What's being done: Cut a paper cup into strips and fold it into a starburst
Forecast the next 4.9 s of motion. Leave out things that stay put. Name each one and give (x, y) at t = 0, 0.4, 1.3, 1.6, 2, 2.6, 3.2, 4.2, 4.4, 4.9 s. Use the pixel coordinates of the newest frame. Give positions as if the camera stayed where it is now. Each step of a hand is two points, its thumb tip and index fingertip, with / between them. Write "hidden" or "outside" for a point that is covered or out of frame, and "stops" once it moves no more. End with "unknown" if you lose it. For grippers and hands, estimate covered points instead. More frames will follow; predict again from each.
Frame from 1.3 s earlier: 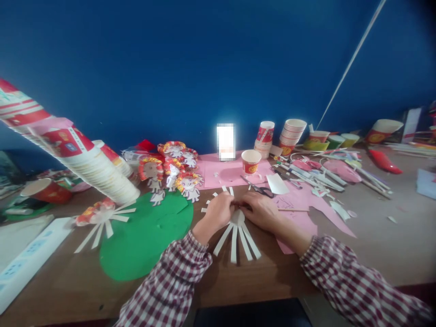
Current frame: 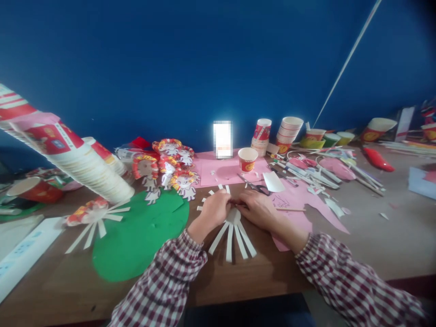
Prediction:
white paper cup cut into a starburst: (233, 219) (233, 219) (233, 218) (232, 219) (233, 221) (236, 231) stops
thin wooden skewer: (283, 210) (283, 209) (282, 208) (289, 200) (291, 206) (291, 206) (291, 210) (290, 213) stops
left hand: (230, 203)/(232, 205) (231, 204)/(232, 207) (230, 204)/(233, 204) (233, 201)/(234, 201) (225, 194)/(220, 182) (227, 196)/(229, 189) (236, 201)/(236, 200) (237, 204)/(233, 199) (239, 206)/(234, 202) (239, 205)/(236, 198)
right hand: (239, 204)/(238, 203) (239, 204)/(236, 203) (238, 203)/(233, 201) (243, 199)/(245, 199) (247, 191)/(246, 191) (246, 194)/(245, 193) (249, 193)/(243, 190) (244, 194)/(237, 187) stops

